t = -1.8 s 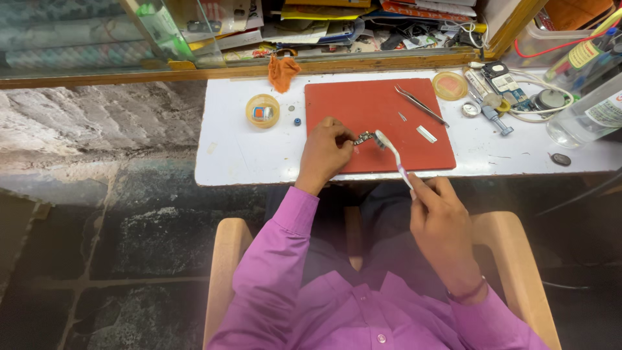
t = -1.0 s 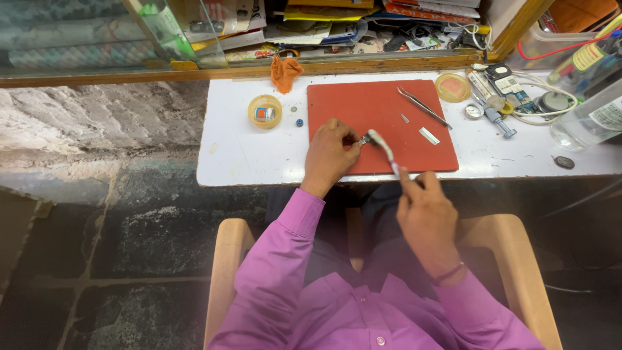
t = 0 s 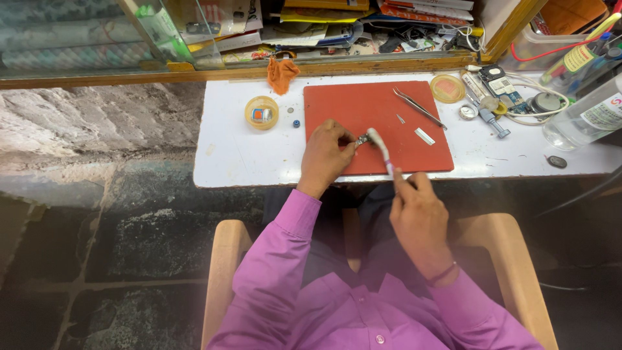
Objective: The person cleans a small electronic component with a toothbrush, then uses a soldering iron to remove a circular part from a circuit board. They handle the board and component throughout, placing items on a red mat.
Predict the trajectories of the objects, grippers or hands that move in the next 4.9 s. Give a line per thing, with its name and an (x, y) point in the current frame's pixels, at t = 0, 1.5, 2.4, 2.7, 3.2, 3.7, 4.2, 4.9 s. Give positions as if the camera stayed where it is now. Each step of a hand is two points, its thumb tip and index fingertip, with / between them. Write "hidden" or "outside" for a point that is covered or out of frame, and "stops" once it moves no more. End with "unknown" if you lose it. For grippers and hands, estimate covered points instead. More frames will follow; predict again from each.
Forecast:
white and purple toothbrush: (390, 168) (395, 170) (435, 175) (426, 179) (376, 179) (384, 180) (405, 175) (391, 166)
left hand: (355, 146)/(352, 144) (343, 141)/(353, 128) (360, 149)/(353, 139) (358, 153)/(355, 147) (354, 149)/(353, 148) (353, 148)/(352, 147) (359, 143)/(358, 142) (359, 141)/(355, 142)
right hand: (400, 192)/(396, 171) (409, 190)/(398, 170) (444, 197)/(442, 178) (437, 199)/(434, 181) (386, 207)/(382, 183) (395, 203)/(386, 184) (415, 195)/(411, 178) (399, 190)/(393, 170)

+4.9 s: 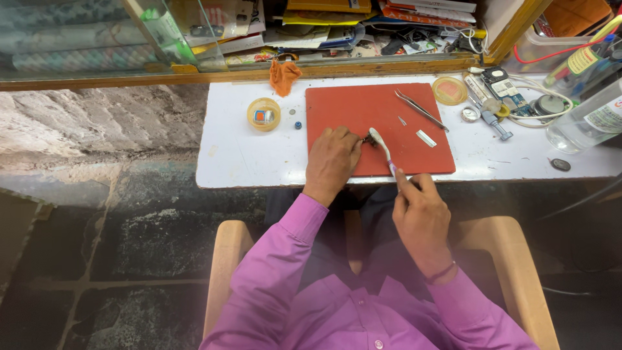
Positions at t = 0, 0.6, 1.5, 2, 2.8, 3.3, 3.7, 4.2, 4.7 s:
white and purple toothbrush: (393, 168) (389, 170) (395, 163) (384, 160) (383, 181) (377, 179) (393, 173) (435, 172) (429, 178)
right hand: (400, 193)/(395, 173) (398, 192)/(392, 173) (403, 176)/(398, 161) (393, 181)/(388, 163) (396, 207)/(387, 187) (387, 202)/(383, 179) (395, 197)/(387, 177) (443, 194)/(442, 177) (436, 199)/(435, 181)

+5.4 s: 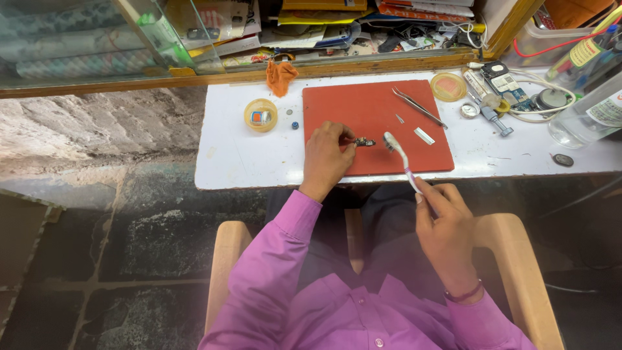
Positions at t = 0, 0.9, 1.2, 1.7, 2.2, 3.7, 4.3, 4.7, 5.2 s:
white and purple toothbrush: (411, 177) (424, 176) (409, 183) (398, 180) (396, 182) (391, 172) (391, 175) (374, 173) (372, 167)
right hand: (420, 195)/(417, 179) (431, 200)/(429, 182) (418, 204)/(414, 186) (407, 201)/(404, 184) (405, 203)/(402, 187) (394, 196)/(388, 176) (395, 198)/(386, 178) (389, 200)/(383, 177) (381, 203)/(379, 180)

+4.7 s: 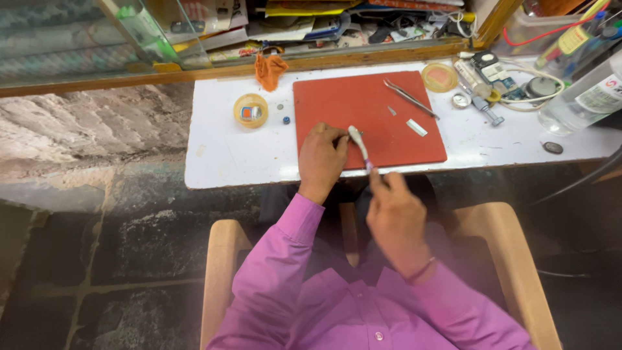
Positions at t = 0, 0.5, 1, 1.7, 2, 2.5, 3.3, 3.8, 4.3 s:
white and purple toothbrush: (369, 167) (367, 161) (407, 179) (376, 171) (410, 183) (499, 118) (477, 114) stops
small circuit board: (350, 134) (354, 131) (353, 136) (350, 137) (349, 134) (356, 134) (374, 136) stops
left hand: (346, 138)/(345, 138) (346, 138)/(344, 138) (346, 139)/(344, 137) (346, 136)/(343, 136) (343, 136)/(339, 136) (348, 136)/(344, 136) (363, 139)/(362, 143) (361, 143)/(359, 146) (372, 145)/(363, 147)
right hand: (385, 194)/(378, 171) (377, 197)/(375, 174) (410, 203)/(406, 184) (379, 192)/(371, 167) (418, 202)/(416, 189) (501, 130)/(500, 119) (386, 139)/(382, 127) (381, 143)/(378, 130) (380, 138)/(372, 127)

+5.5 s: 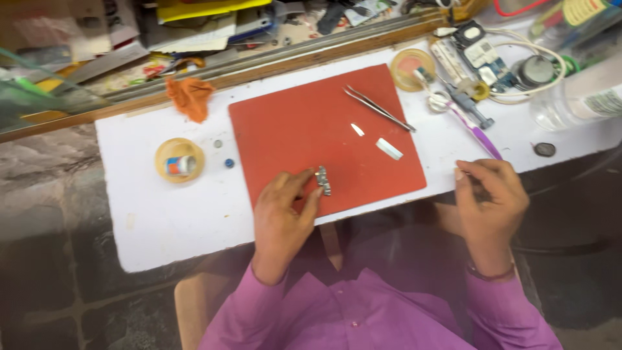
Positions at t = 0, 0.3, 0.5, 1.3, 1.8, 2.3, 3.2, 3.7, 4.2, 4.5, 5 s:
small circuit board: (323, 181) (324, 179) (324, 179) (324, 179) (324, 180) (324, 181) (324, 182) (321, 180) (321, 177) (325, 171) (327, 169)
left hand: (318, 191)/(312, 170) (312, 188)/(312, 170) (311, 188)/(312, 171) (310, 188)/(312, 173) (309, 189)/(312, 173) (308, 191)/(311, 174) (322, 194)/(306, 174) (333, 197)/(312, 169) (319, 188)/(316, 162) (315, 181)/(313, 159) (313, 180)/(313, 168)
right hand: (459, 171)/(461, 163) (448, 181)/(438, 164) (444, 181)/(431, 163) (443, 168)/(442, 159) (453, 157)/(447, 155) (458, 149)/(445, 147) (403, 168)/(409, 158) (385, 187)/(386, 176) (333, 180)/(328, 156) (337, 172)/(334, 164) (336, 175)/(335, 161)

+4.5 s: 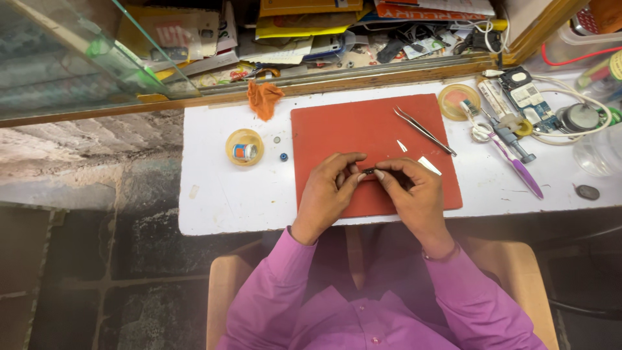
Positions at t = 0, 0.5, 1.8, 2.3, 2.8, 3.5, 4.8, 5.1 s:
small jar with blue and orange label: (244, 152) (244, 152) (238, 147) (193, 124) (202, 136) stops
small blue cap: (284, 157) (284, 157) (279, 138) hidden hidden hidden hidden hidden
silvery labelled tube: (497, 102) (497, 102) (497, 102) (497, 102) (497, 102) (519, 87) (475, 157) (473, 150)
left hand: (361, 177)/(363, 157) (359, 176)/(361, 166) (243, 152)/(241, 136) (205, 128)/(191, 110) (201, 142)/(178, 124) (352, 221)/(345, 206) (453, 150)/(447, 154) (363, 175)/(353, 158)
right hand: (381, 173)/(379, 166) (380, 175)/(381, 163) (272, 166)/(266, 151) (287, 162)/(279, 147) (507, 150)/(511, 133) (509, 96)/(533, 94) (471, 176)/(478, 146) (463, 159)/(478, 139)

